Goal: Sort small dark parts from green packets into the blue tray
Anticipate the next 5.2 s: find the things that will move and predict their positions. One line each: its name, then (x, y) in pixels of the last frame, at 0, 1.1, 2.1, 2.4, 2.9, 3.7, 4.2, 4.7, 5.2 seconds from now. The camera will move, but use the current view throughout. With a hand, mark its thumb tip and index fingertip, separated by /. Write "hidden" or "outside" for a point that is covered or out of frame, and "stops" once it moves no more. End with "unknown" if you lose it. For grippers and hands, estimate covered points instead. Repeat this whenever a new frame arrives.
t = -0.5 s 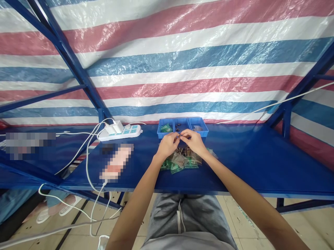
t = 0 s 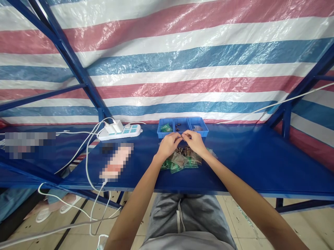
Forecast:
small dark part: (182, 137) (180, 136) (188, 130) (189, 132) hidden hidden hidden hidden hidden
small dark part: hidden hidden hidden hidden hidden hidden (187, 142) (182, 139) (181, 137)
right hand: (183, 135)/(182, 139) (183, 138)/(181, 141) (189, 131)/(189, 134) (190, 129)/(190, 133) (190, 137)/(189, 138) (193, 144)/(189, 148) (191, 142)/(187, 145) (183, 138)/(181, 139) (183, 139)/(181, 140)

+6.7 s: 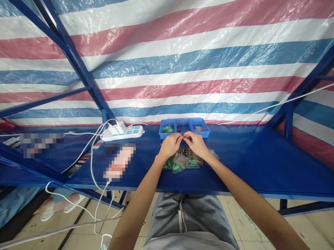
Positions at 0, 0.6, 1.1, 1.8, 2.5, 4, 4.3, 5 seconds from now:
small dark part: (183, 137) (183, 137) (184, 137) (184, 137) (178, 131) hidden hidden hidden
small clear packet: hidden hidden hidden hidden hidden (179, 145) (179, 141) (185, 136)
left hand: (182, 137)/(183, 140) (181, 136)/(183, 138) (183, 139)/(184, 138) (182, 138)/(183, 139) (174, 135)/(178, 132) (177, 143)/(180, 144) (180, 137)/(182, 138) (184, 141)/(184, 139)
right hand: (185, 138)/(183, 139) (184, 138)/(184, 141) (185, 136)/(185, 140) (185, 136)/(185, 138) (195, 132)/(191, 128) (180, 151)/(180, 148) (180, 144)/(180, 146) (186, 136)/(185, 133)

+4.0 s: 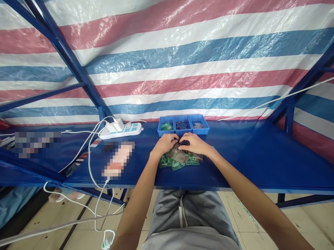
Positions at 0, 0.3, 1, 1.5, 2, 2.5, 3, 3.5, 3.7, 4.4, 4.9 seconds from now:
small clear packet: (178, 142) (178, 138) (184, 133) (182, 133) (183, 132) (181, 129) (183, 133) (183, 133) (183, 132) (189, 125) (197, 125)
left hand: (176, 140)/(179, 141) (179, 134)/(181, 135) (183, 138)/(183, 136) (179, 133)/(180, 135) (186, 140)/(184, 135) (180, 135)/(180, 125) (182, 134)/(183, 132) (185, 140)/(182, 139) (184, 139)/(181, 141) (183, 137)/(185, 131) (182, 138)/(181, 135)
right hand: (179, 148)/(180, 145) (179, 141)/(179, 142) (185, 133)/(184, 130) (182, 135)/(183, 137) (184, 132)/(187, 138) (187, 128)/(185, 131) (185, 135)/(182, 135) (184, 134)/(185, 139) (184, 134)/(184, 140) (194, 125)/(192, 125) (197, 128)/(195, 129)

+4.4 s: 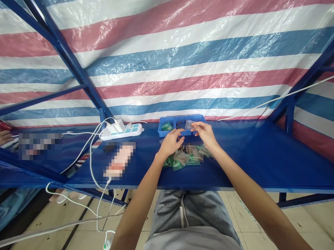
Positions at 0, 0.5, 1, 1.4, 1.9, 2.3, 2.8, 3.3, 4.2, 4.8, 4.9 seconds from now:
small clear packet: (189, 125) (197, 125) (198, 125) (198, 125) hidden hidden hidden hidden hidden hidden hidden
pile of green and clear packets: (184, 156) (184, 156) (186, 153) (186, 148) (185, 149) (182, 149) stops
left hand: (184, 137)/(186, 132) (182, 138)/(182, 136) (187, 155)/(180, 143) (185, 145)/(180, 140) (182, 135)/(180, 131) (182, 134)/(185, 130) (180, 131)/(181, 130) (182, 136)/(182, 128) (180, 132)/(182, 130) (184, 135)/(182, 131) (186, 138)/(183, 133)
right hand: (195, 126)/(192, 125) (197, 129)/(196, 129) (192, 148)/(192, 144) (190, 140)/(190, 141) (189, 130)/(188, 126) (188, 130)/(186, 130) (186, 129)/(184, 131) (186, 130)/(185, 132) (185, 132)/(184, 130) (184, 132)/(184, 136) (184, 132)/(184, 136)

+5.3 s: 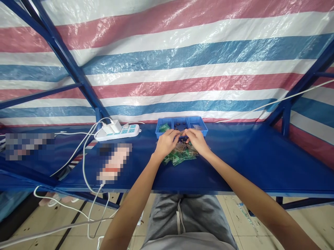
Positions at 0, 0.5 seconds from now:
right hand: (185, 130)/(183, 136) (181, 135)/(181, 129)

